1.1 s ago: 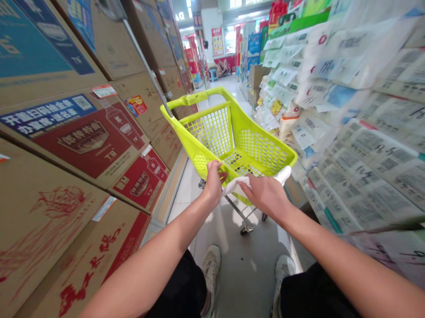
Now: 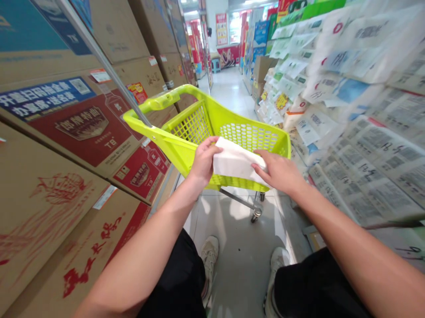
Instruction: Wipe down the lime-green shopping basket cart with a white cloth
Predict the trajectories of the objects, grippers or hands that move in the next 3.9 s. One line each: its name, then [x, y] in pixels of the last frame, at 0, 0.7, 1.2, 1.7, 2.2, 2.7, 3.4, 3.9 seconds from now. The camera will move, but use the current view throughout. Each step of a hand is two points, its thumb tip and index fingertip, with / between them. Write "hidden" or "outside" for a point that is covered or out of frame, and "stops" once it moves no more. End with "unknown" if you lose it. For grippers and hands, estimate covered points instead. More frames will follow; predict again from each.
lime-green shopping cart: [209, 141] [206, 143] [213, 143] [220, 143] [224, 143] [225, 143] [227, 144] [220, 142]
white cloth: [239, 162] [247, 168] [251, 168] [271, 164] [279, 160] [269, 160] [254, 161] [272, 160]
left hand: [225, 148]/[221, 142] [215, 147]/[215, 135] [213, 146]/[213, 149] [234, 152]/[232, 146] [211, 142]/[210, 148] [213, 144]/[211, 147] [215, 148]/[211, 150] [210, 143]/[209, 150]
right hand: [253, 165]/[254, 152] [229, 168]/[237, 164] [256, 156]/[264, 164] [238, 157]/[244, 156] [262, 149]/[265, 156] [249, 153]/[252, 156] [229, 154]/[236, 154] [251, 150]/[254, 155]

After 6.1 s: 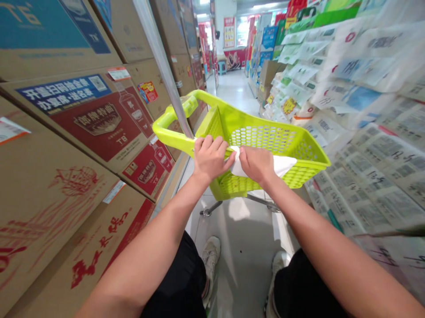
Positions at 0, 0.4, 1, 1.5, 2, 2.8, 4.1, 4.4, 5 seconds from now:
lime-green shopping cart: [239, 145] [233, 144] [238, 146] [232, 144] [232, 145] [230, 145] [228, 147] [225, 146] [232, 146]
white cloth: [266, 164] [283, 167] [266, 163] [283, 162] [275, 163] [268, 162] [270, 164] [265, 164] [260, 162]
left hand: [232, 153]/[226, 152] [221, 144]/[218, 149] [228, 149]/[225, 152] [223, 145]/[220, 150] [220, 147]/[218, 150] [220, 146]/[215, 150] [216, 146]/[213, 152] [213, 146]/[209, 152] [225, 148]/[222, 154]
right hand: [241, 150]/[242, 156] [284, 158]/[288, 163] [244, 154]/[250, 157] [270, 151]/[271, 156] [259, 155]/[260, 156] [252, 161]/[250, 150] [251, 156]/[249, 153] [247, 158]/[255, 159] [231, 156]/[236, 155]

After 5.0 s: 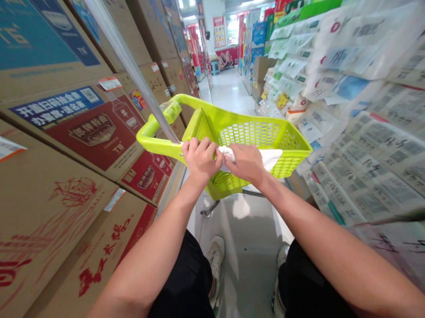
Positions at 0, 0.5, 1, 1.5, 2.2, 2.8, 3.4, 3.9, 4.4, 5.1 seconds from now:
lime-green shopping cart: [224, 146] [221, 144] [225, 145] [229, 146] [221, 144] [221, 145] [228, 146] [236, 147] [227, 147] [225, 144]
white cloth: [254, 159] [278, 157] [270, 156] [257, 156] [263, 158] [278, 159] [252, 176] [220, 180] [228, 198] [221, 190]
left hand: [217, 149]/[216, 154] [215, 146]/[215, 148] [219, 148]/[218, 144] [232, 155]/[226, 146] [222, 151]/[215, 142] [208, 144]/[206, 145] [206, 144]/[190, 132] [214, 151]/[207, 138] [202, 148]/[200, 141] [202, 146]/[198, 137]
right hand: [225, 156]/[230, 154] [266, 148]/[269, 153] [258, 149]/[262, 153] [229, 155]/[229, 149] [246, 153]/[248, 151] [276, 152]/[280, 158] [249, 174]/[255, 176] [219, 193]/[224, 178] [238, 203]/[252, 194] [224, 192]/[232, 186]

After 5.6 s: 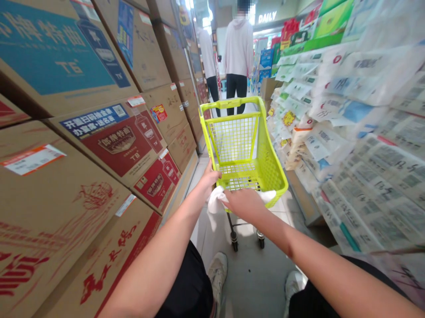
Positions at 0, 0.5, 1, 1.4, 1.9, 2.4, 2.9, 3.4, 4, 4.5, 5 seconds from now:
lime-green shopping cart: [242, 156] [241, 155] [245, 157] [251, 159] [241, 158] [246, 159] [251, 162] [251, 156] [257, 154] [256, 153] [260, 155]
white cloth: [236, 199] [236, 193] [230, 201] [239, 206] [228, 200] [230, 203] [232, 210] [220, 205] [242, 197] [257, 184] [259, 189]
left hand: [224, 176]/[222, 154] [220, 169]/[219, 152] [217, 172]/[219, 154] [223, 176]/[224, 156] [209, 171]/[215, 152] [217, 175]/[221, 156] [217, 175]/[218, 161] [213, 159]/[215, 153] [237, 200]/[236, 194] [237, 202]/[237, 194] [234, 184]/[230, 190]
right hand: [222, 201]/[229, 197] [235, 196]/[241, 193] [233, 204]/[238, 201] [229, 208]/[234, 205] [237, 204]/[238, 202] [227, 207]/[228, 203] [229, 212]/[227, 212] [230, 215]/[233, 209] [255, 178]/[257, 179] [285, 147]/[295, 135] [249, 182]/[258, 186]

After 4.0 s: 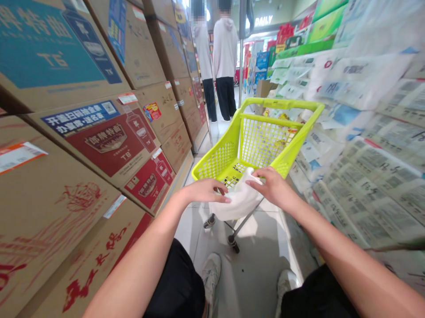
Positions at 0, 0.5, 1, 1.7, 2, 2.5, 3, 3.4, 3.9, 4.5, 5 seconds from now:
lime-green shopping cart: [250, 155] [250, 153] [254, 155] [253, 155] [257, 154] [256, 159] [256, 157] [259, 155] [261, 152] [269, 158] [267, 157]
white cloth: [236, 198] [250, 184] [252, 189] [250, 180] [262, 175] [280, 168] [261, 176] [231, 188] [252, 172] [265, 174] [250, 179]
left hand: [230, 201]/[230, 195] [230, 203]/[230, 195] [228, 184]/[224, 191] [210, 187]/[210, 184] [214, 178]/[214, 177] [206, 181]/[207, 178] [208, 175]/[209, 173] [211, 162]/[212, 162] [228, 164]/[228, 171] [215, 157]/[216, 170] [212, 156]/[216, 171]
right hand: [248, 179]/[251, 180] [279, 148]/[288, 137] [242, 182]/[251, 187] [243, 175]/[248, 177] [243, 177]/[247, 179] [263, 159]/[269, 166] [249, 174]/[256, 174] [220, 191]/[223, 184] [244, 166]/[248, 170] [251, 166]/[258, 172] [235, 173]/[236, 175]

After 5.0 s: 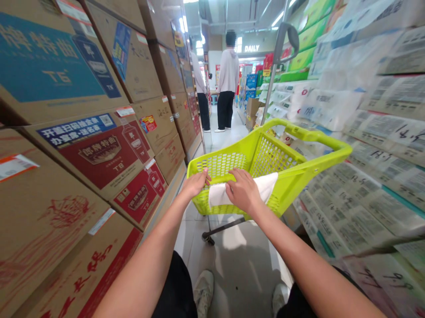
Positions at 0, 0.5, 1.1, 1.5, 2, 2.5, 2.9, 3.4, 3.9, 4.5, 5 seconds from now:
white cloth: [242, 191] [256, 183] [239, 187] [248, 183] [269, 177] [274, 175] [246, 186] [245, 186] [237, 189] [246, 187] [245, 188]
left hand: [207, 168]/[210, 182] [200, 166]/[204, 178] [212, 175]/[211, 185] [215, 177]/[213, 186] stops
right hand: [229, 185]/[230, 187] [239, 188]/[234, 180] [226, 183]/[232, 183] [236, 179]/[239, 180] [256, 170]/[259, 172] [262, 166]/[265, 169] [242, 177]/[245, 180] [239, 180]/[242, 181] [223, 189]/[230, 186] [233, 179]/[239, 183] [233, 179]/[237, 184]

